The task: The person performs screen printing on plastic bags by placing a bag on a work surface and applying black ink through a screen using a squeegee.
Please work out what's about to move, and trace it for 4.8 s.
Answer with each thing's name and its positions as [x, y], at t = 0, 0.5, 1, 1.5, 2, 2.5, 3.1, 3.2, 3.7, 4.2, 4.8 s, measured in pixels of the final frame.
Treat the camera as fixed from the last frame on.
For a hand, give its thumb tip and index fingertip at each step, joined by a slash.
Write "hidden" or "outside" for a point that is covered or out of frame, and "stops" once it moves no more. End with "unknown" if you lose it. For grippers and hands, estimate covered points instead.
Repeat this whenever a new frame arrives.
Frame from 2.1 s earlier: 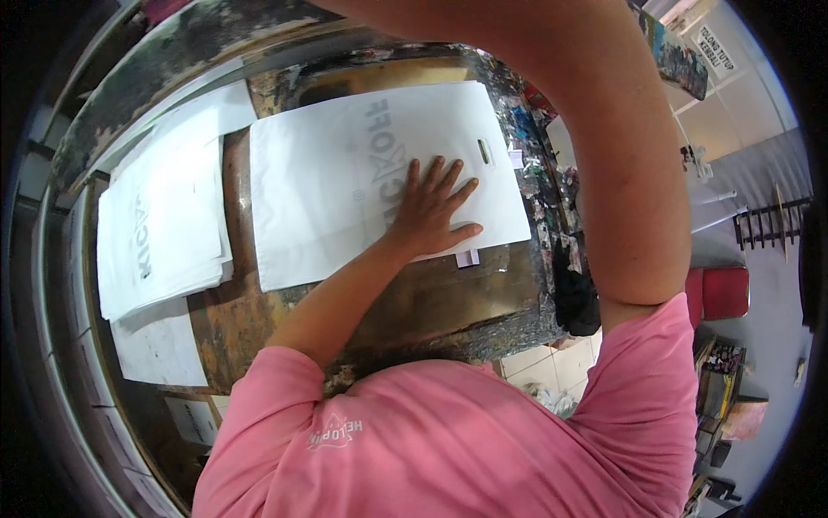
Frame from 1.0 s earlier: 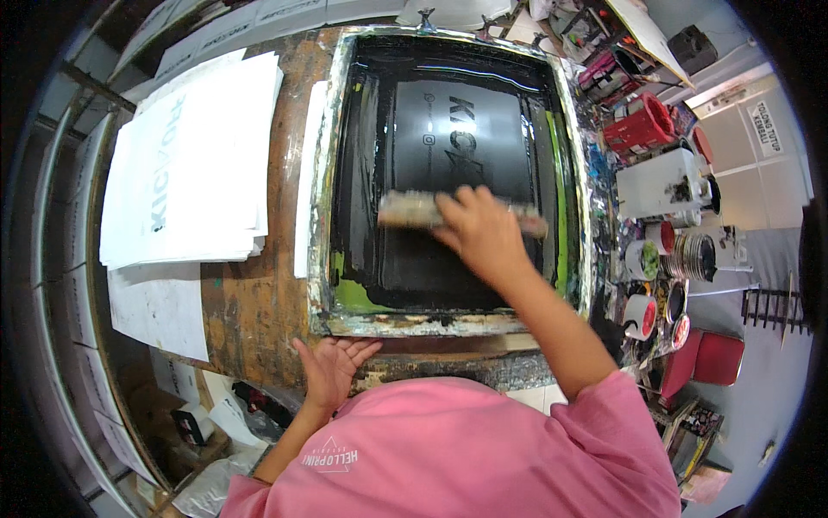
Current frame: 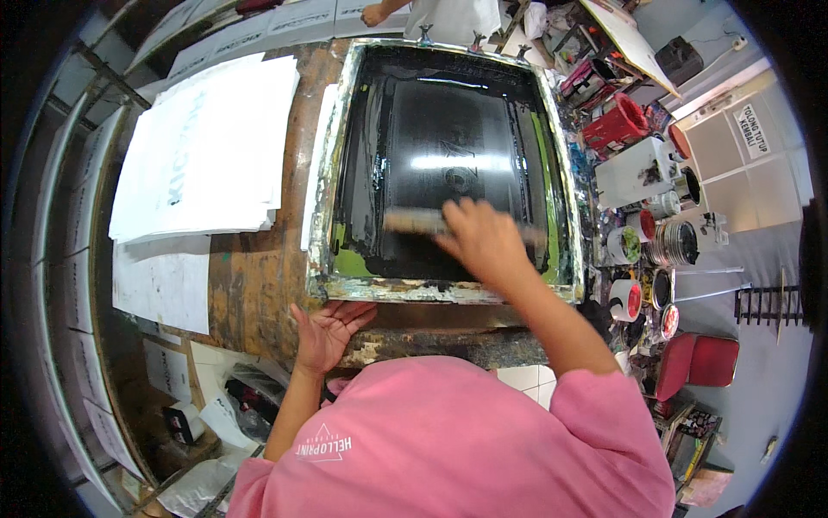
ink-stained screen printing frame: [446, 168] [493, 136] [487, 17] [489, 6] outside [414, 20] [551, 47] [551, 47] [433, 83] [447, 171] [440, 172]
wooden squeegee: [463, 228] [521, 109] hidden hidden hidden hidden hidden hidden hidden [455, 275] [451, 78]
white KICKOFF plastic bag: [317, 168] [317, 168] [317, 168] [471, 170] [373, 159] [203, 182] [247, 20] stops
white KICKOFF plastic bag: hidden hidden hidden hidden [547, 169] [547, 169] [451, 177] [450, 179] [316, 167] stops
left hand: [285, 304]/[347, 294] [180, 301]/[295, 172] [382, 258]/[337, 223] [412, 214]/[380, 165] [253, 202]/[230, 163] [114, 206]/[94, 193] [336, 154]/[310, 138] [335, 157]/[312, 139] [306, 244]/[310, 142] [294, 287]/[350, 294] [293, 327]/[347, 306]
right hand: [441, 239]/[454, 216] [507, 128]/[532, 81] outside/[578, 21] outside outside outside outside/[597, 19] outside/[595, 18] [489, 31]/[517, 49] [436, 296]/[436, 264] [434, 84]/[442, 76]

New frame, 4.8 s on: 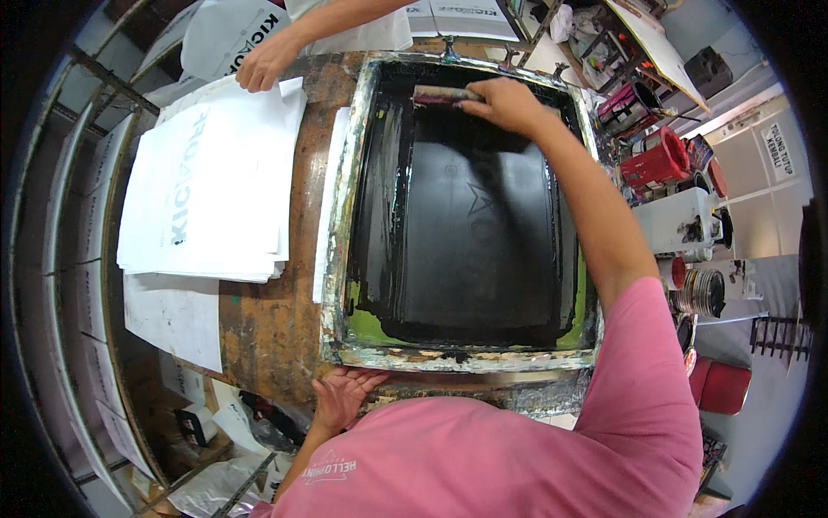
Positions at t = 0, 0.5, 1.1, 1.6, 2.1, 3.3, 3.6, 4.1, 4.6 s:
ink-stained screen printing frame: [466, 214] [474, 217] [511, 228] [461, 28] [374, 46] [476, 219] [469, 217] [467, 212] [477, 220]
wooden squeegee: [481, 101] [491, 260] [614, 177] [596, 54] outside [480, 344] [478, 259] [480, 88] [490, 297]
white KICKOFF plastic bag: [327, 205] [327, 205] [327, 205] [327, 205] [443, 209] [226, 185] stops
left hand: [306, 380]/[363, 353] [305, 365]/[365, 345] [413, 326]/[362, 256] [421, 331]/[360, 275] [326, 264]/[304, 227] [298, 341]/[370, 336] [300, 352]/[364, 350] [290, 373]/[359, 346] [293, 359]/[359, 344]
right hand: [462, 109]/[471, 98] [461, 271]/[480, 246] [618, 204]/[638, 127] [723, 27]/[714, 73] [658, 16]/outside [461, 362]/[467, 335] [461, 279]/[463, 247] [459, 93]/[468, 82] [466, 307]/[485, 290]

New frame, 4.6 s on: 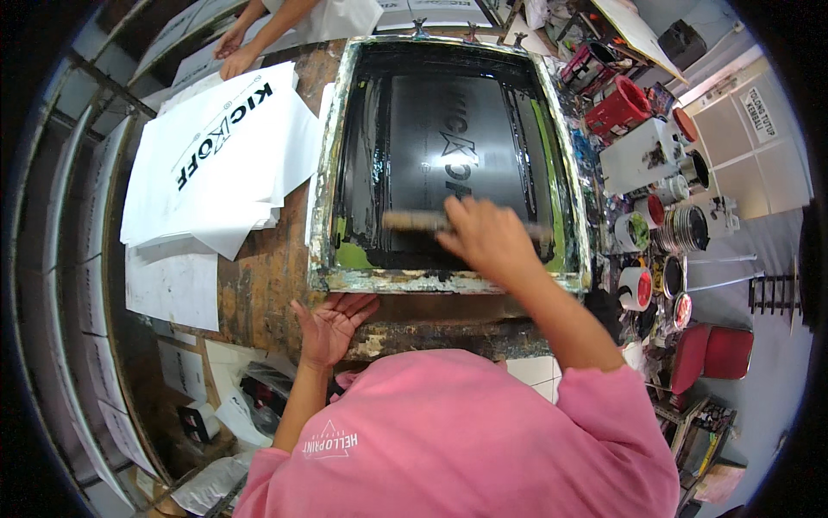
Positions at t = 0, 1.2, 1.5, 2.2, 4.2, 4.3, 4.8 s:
ink-stained screen printing frame: [449, 162] outside outside [423, 57] [456, 115] [456, 101] [411, 64]
wooden squeegee: [466, 225] hidden hidden [481, 14] [510, 144] [512, 126] [480, 36]
white KICKOFF plastic bag: [317, 175] [317, 175] [439, 147] [164, 172] stops
left hand: [286, 303]/[348, 285] [403, 246]/[356, 202] [336, 189]/[316, 158] [232, 183]/[205, 140] [257, 301]/[319, 210] [301, 288]/[333, 197] [394, 267]/[341, 226]
right hand: [444, 237]/[461, 219] outside outside [485, 4]/[517, 13] [470, 160]/[504, 134] [475, 143]/[511, 119] [502, 59]/[530, 27]

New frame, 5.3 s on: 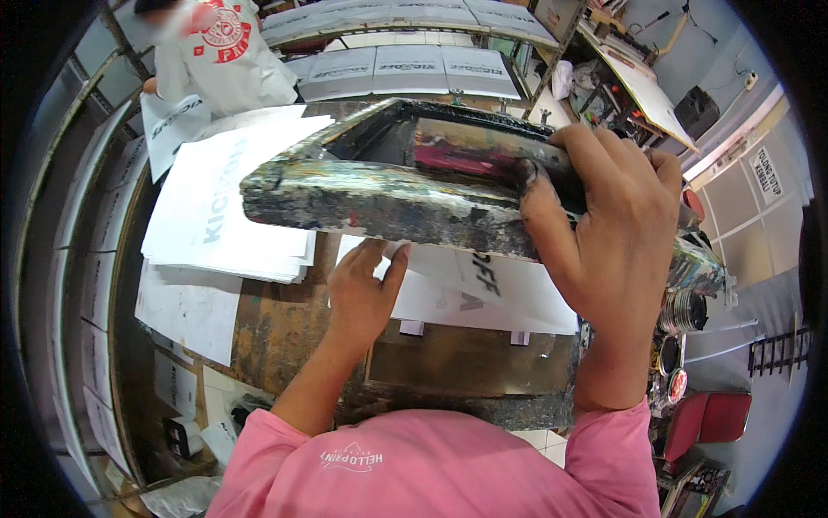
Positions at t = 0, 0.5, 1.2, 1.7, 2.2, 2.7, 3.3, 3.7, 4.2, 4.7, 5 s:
ink-stained screen printing frame: [466, 181] [458, 190] [463, 228] [471, 244] [467, 247] [479, 251] [481, 200] [478, 141] [450, 167] [457, 166] [439, 142]
wooden squeegee: [530, 162] [533, 216] [509, 288] [465, 324] [479, 163] [488, 343] [540, 153] [539, 141] [538, 124] [551, 121] [535, 101]
white KICKOFF plastic bag: [459, 278] [341, 266] [256, 211] [256, 211] [256, 211] [256, 211] [256, 211] [256, 211] hidden hidden hidden
white KICKOFF plastic bag: [453, 317] [453, 317] [453, 317] [453, 317] [453, 317] [453, 317] [453, 317] [472, 238] [455, 250] stops
left hand: [400, 262]/[387, 253] [225, 257]/[217, 226] [294, 373]/[348, 303] [317, 350]/[369, 356] [313, 364]/[363, 354] [292, 368]/[361, 345] [409, 340]/[369, 290] [422, 279]/[388, 236] [363, 277]/[333, 256] [353, 270]/[343, 255] [384, 230]/[377, 227]
right hand: [545, 193]/[571, 157] [527, 244]/[558, 204] [484, 306]/[515, 243] [449, 344]/[453, 313] [462, 169]/[472, 160] [471, 352]/[485, 332] [554, 165]/[582, 160] [576, 119]/[603, 141] [571, 131]/[600, 137] [560, 139]/[578, 114] [568, 108]/[582, 138]

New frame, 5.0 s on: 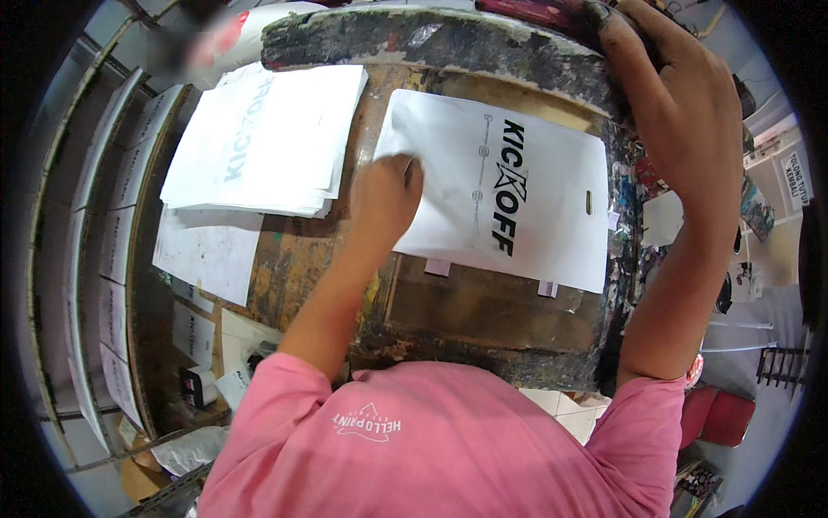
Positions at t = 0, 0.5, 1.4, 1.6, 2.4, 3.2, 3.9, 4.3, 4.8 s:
ink-stained screen printing frame: [485, 45] [475, 47] [511, 177] [498, 180] [501, 189] [538, 156] [522, 34] [468, 52] [486, 167]
wooden squeegee: [582, 16] [590, 19] [520, 250] [519, 159] [507, 231] [571, 140] [572, 58] [569, 14] [518, 259]
white KICKOFF plastic bag: [495, 188] [416, 168] [287, 151] [287, 151] [287, 151] hidden hidden hidden hidden
white KICKOFF plastic bag: [377, 166] [377, 166] [377, 166] [377, 166] [377, 166] [377, 166] [495, 173] [334, 200] [272, 147]
left hand: [417, 160]/[409, 158] [275, 156]/[281, 160] [320, 274]/[394, 267] [340, 278]/[395, 282] [343, 283]/[392, 290] [398, 258]/[395, 200] [397, 183]/[375, 150] [223, 177]/[213, 146] [316, 274]/[400, 255]
right hand: [616, 21]/[629, 59] [626, 30]/[634, 18] [524, 256]/[517, 227] [518, 171]/[512, 148] [489, 245]/[497, 220] [550, 156]/[584, 132] [605, 6]/[624, 28] [613, 29]/[622, 17] [517, 274]/[527, 232]

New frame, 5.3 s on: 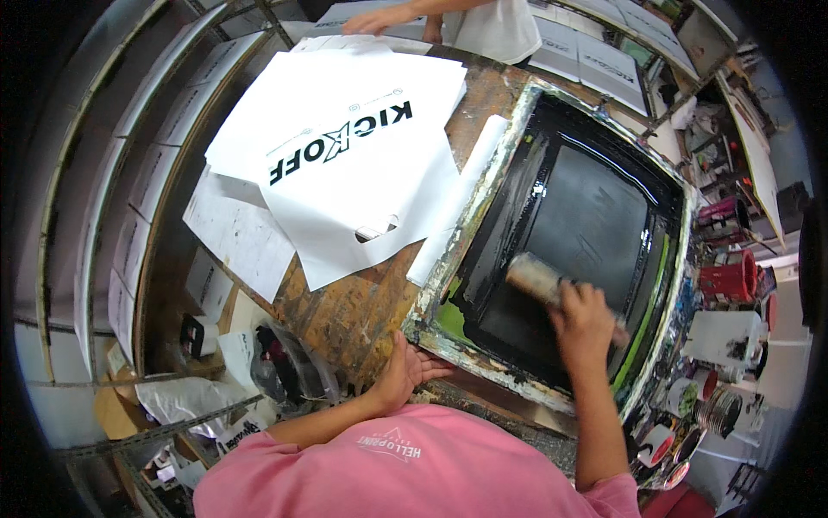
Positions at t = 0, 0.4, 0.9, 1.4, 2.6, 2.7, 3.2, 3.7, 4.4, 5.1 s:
ink-stained screen printing frame: [569, 253] [564, 253] [579, 281] [662, 291] [734, 236] [733, 253] [730, 243] [772, 275] [776, 308] [767, 274]
wooden squeegee: [567, 298] [612, 185] [558, 376] [742, 282] [775, 221] [774, 225] hidden hidden hidden hidden
white KICKOFF plastic bag: [459, 201] [459, 201] [459, 201] [459, 201] [436, 196] [398, 177] [409, 179] stops
white KICKOFF plastic bag: hidden hidden hidden hidden [580, 276] [580, 276] [580, 276] [577, 264] [565, 261] [564, 260]
left hand: [396, 327]/[442, 335] [393, 341]/[443, 341] [358, 349]/[442, 341] [483, 339]/[466, 270] [296, 143]/[297, 106] [285, 121]/[290, 91] [543, 339]/[568, 303] [631, 317]/[627, 300] [651, 291]/[644, 298] [667, 291]/[656, 294]
right hand: [556, 313]/[566, 284] [602, 185]/[610, 170] [546, 388]/[567, 366] [748, 318]/[760, 295] unknown

